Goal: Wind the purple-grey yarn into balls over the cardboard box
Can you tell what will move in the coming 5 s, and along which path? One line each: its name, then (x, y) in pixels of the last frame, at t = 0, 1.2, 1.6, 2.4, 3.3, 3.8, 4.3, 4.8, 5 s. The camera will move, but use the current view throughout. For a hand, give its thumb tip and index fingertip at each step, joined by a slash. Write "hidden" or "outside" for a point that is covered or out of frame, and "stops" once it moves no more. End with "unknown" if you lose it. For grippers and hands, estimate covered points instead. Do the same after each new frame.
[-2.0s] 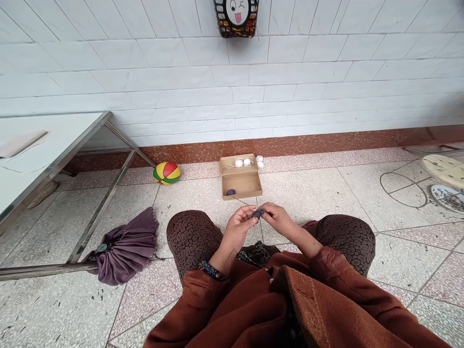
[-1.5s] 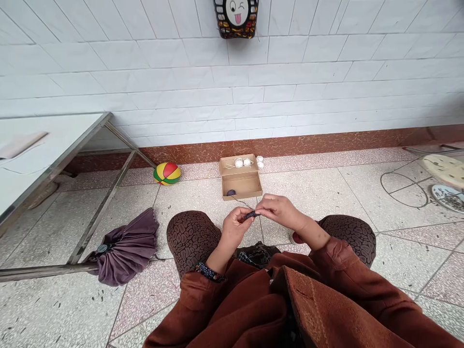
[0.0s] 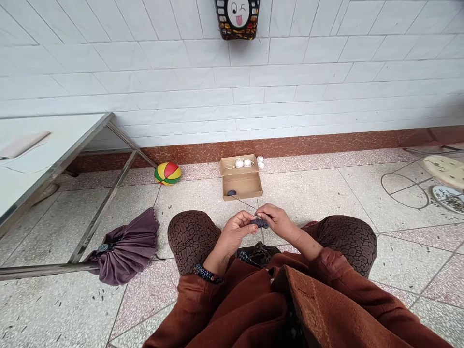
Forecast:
small purple-grey yarn ball: (260, 222) (247, 213) (257, 216) (257, 217) (248, 212) (259, 221) (250, 215) (254, 215) (255, 216)
oval purple-grey yarn skein: (231, 193) (237, 190) (244, 189) stops
left hand: (258, 225)/(254, 221) (248, 217)/(244, 213) (255, 220)/(251, 216) (255, 222)/(250, 216) (246, 216)/(240, 211) (256, 224)/(250, 210) (249, 218)/(247, 213) stops
right hand: (258, 214)/(255, 218) (254, 224)/(254, 226) (257, 216)/(254, 220) (254, 222)/(253, 224) (248, 231)/(249, 234) (255, 211)/(254, 216) (252, 226)/(250, 228) (255, 221)/(254, 220) (258, 218)/(258, 222)

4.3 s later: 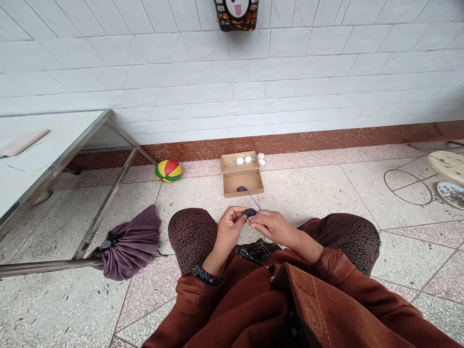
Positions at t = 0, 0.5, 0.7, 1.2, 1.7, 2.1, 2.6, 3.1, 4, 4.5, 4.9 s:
small purple-grey yarn ball: (249, 213) (254, 213) (255, 214) (255, 217) (246, 211) (258, 223) (257, 217) (249, 213) (262, 225) (254, 217) (249, 215)
left hand: (249, 216)/(246, 211) (249, 217)/(246, 213) (249, 218)/(247, 214) (258, 225)/(256, 213) (250, 218)/(248, 214) (259, 229)/(258, 226) (260, 222)/(260, 218) (252, 217)/(249, 212) (265, 231)/(262, 227) (256, 223)/(253, 219) (251, 220)/(246, 216)
right hand: (252, 225)/(250, 226) (255, 219)/(253, 218) (258, 216)/(257, 220) (259, 219)/(258, 224) (257, 225)/(255, 229) (259, 215)/(258, 217) (261, 213)/(259, 216) (259, 219)/(255, 220) (261, 216)/(259, 218) (259, 220)/(258, 224) (255, 234)/(253, 235)

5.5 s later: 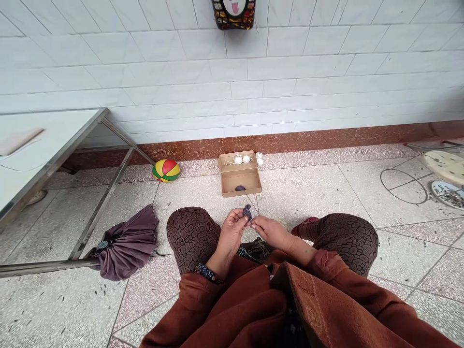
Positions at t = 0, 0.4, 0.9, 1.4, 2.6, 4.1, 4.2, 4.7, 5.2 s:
small purple-grey yarn ball: (247, 212) (249, 214) (247, 212) (256, 218) (247, 212) (255, 217) (254, 217) (255, 213) (261, 220)
oval purple-grey yarn skein: (240, 189) (242, 188) (253, 188) stops
left hand: (249, 218)/(245, 213) (252, 221)/(249, 214) (249, 218)/(246, 213) (256, 223)/(254, 219) (248, 218)/(244, 213) (256, 223)/(255, 214) (256, 223)/(254, 215) (254, 219)/(256, 212) (259, 226)/(253, 223)
right hand: (253, 225)/(252, 229) (254, 220)/(252, 221) (251, 235)/(252, 236) (260, 211)/(259, 215) (250, 238)/(251, 240) (258, 222)/(255, 221) (258, 223)/(255, 220) (256, 219)/(252, 223) (263, 223)/(262, 235)

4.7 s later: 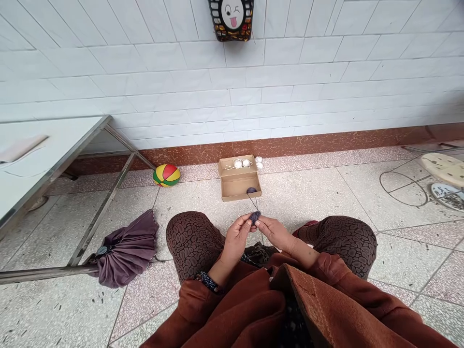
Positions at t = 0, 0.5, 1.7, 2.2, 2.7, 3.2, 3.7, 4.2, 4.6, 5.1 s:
small purple-grey yarn ball: (254, 217) (260, 223) (261, 225) (253, 206) (258, 210) (267, 214) (253, 199) (252, 200) (260, 211) (252, 207)
left hand: (253, 222)/(256, 216) (258, 230)/(252, 227) (263, 234)/(257, 225) (257, 214)/(247, 208) (260, 218)/(250, 209) (267, 221)/(258, 209) (257, 208)/(247, 198) (254, 209)/(243, 200) (262, 217)/(252, 206) (255, 212)/(246, 204)
right hand: (256, 223)/(252, 227) (262, 227)/(261, 239) (259, 212)/(258, 214) (256, 229)/(255, 232) (260, 208)/(260, 213) (264, 204)/(262, 207) (259, 222)/(256, 222) (258, 213)/(257, 217) (261, 205)/(258, 208) (255, 222)/(255, 226)

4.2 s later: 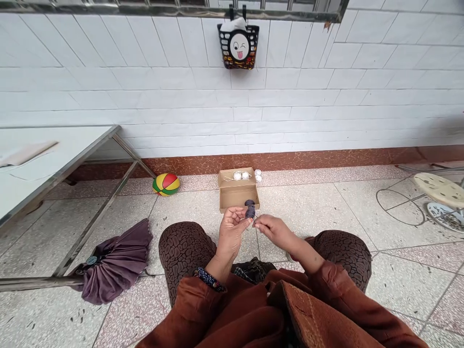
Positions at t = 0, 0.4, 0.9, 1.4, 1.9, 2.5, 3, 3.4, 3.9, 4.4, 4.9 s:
small purple-grey yarn ball: (250, 212) (258, 223) (250, 218) (248, 214) (247, 220) (248, 211) (258, 209) (253, 211) (252, 210) (264, 221) (254, 220)
left hand: (252, 220)/(242, 211) (260, 229)/(251, 217) (253, 223)/(244, 215) (248, 220)/(238, 209) (250, 224)/(240, 215) (250, 215)/(240, 208) (258, 214)/(250, 202) (255, 217)/(245, 205) (252, 215)/(243, 206) (262, 225)/(256, 214) (258, 224)/(252, 216)
right hand: (256, 224)/(255, 229) (259, 216)/(256, 219) (253, 234)/(252, 238) (252, 217)/(253, 223) (246, 232)/(244, 234) (251, 223)/(252, 227) (259, 202)/(258, 207) (254, 218)/(252, 219) (257, 224)/(255, 227) (266, 207)/(262, 210) (260, 218)/(256, 220)

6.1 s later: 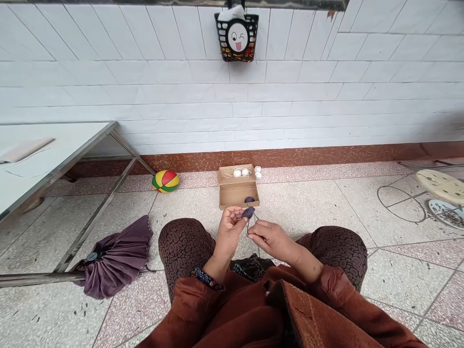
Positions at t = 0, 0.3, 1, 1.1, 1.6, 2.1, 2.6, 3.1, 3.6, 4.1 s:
small purple-grey yarn ball: (248, 213) (262, 223) (259, 221) (254, 215) (252, 220) (245, 213) (250, 214) (259, 224) (252, 218) (251, 218)
left hand: (249, 218)/(241, 210) (259, 228)/(252, 216) (257, 226)/(250, 215) (252, 221)/(244, 212) (255, 225)/(248, 215) (246, 218)/(239, 210) (248, 221)/(242, 212) (257, 228)/(252, 218) (252, 224)/(247, 215) (248, 222)/(243, 212)
right hand: (251, 234)/(249, 237) (260, 209)/(258, 212) (259, 208)/(257, 211) (258, 210)/(256, 213) (255, 216)/(253, 218) (250, 235)/(248, 237) (254, 220)/(252, 224) (260, 212)/(257, 216) (254, 237)/(253, 239) (259, 220)/(256, 225)

